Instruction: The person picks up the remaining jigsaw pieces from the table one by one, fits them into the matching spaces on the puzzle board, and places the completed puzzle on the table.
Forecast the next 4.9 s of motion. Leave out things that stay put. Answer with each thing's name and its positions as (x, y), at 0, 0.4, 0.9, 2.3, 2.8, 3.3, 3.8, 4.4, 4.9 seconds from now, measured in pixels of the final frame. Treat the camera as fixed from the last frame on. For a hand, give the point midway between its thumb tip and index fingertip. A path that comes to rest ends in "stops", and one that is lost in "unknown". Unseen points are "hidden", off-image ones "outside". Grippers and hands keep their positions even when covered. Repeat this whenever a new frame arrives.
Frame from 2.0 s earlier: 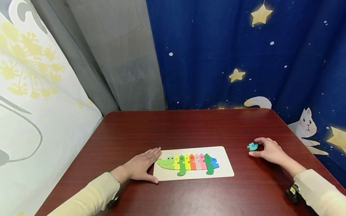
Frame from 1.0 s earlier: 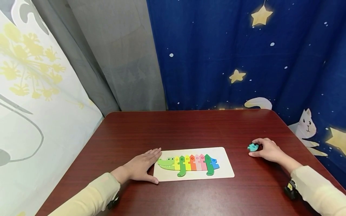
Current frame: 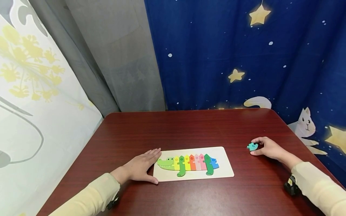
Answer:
teal puzzle piece: (252, 146) (253, 147) (250, 147) (246, 146) (241, 147) (233, 151) (225, 157) (224, 160) (223, 160)
right hand: (249, 149) (249, 149) (248, 150) (247, 148) (241, 149) (233, 152) (225, 157) (222, 160) (221, 160)

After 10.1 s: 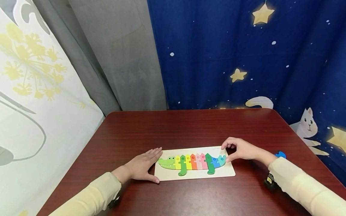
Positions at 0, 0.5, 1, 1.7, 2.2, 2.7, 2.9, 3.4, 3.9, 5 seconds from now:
right hand: (221, 155) (229, 150) (242, 147) (268, 148) (279, 153) (280, 157) (279, 158) (278, 158) (278, 157) (275, 155)

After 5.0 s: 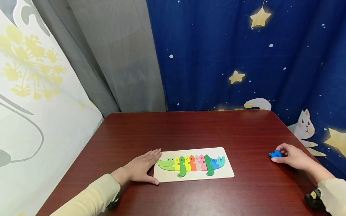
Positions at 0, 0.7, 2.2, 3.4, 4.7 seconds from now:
blue tail puzzle piece: (276, 154) (266, 147) (238, 141) (224, 146) (219, 153)
right hand: (273, 156) (262, 149) (235, 142) (220, 148) (216, 153)

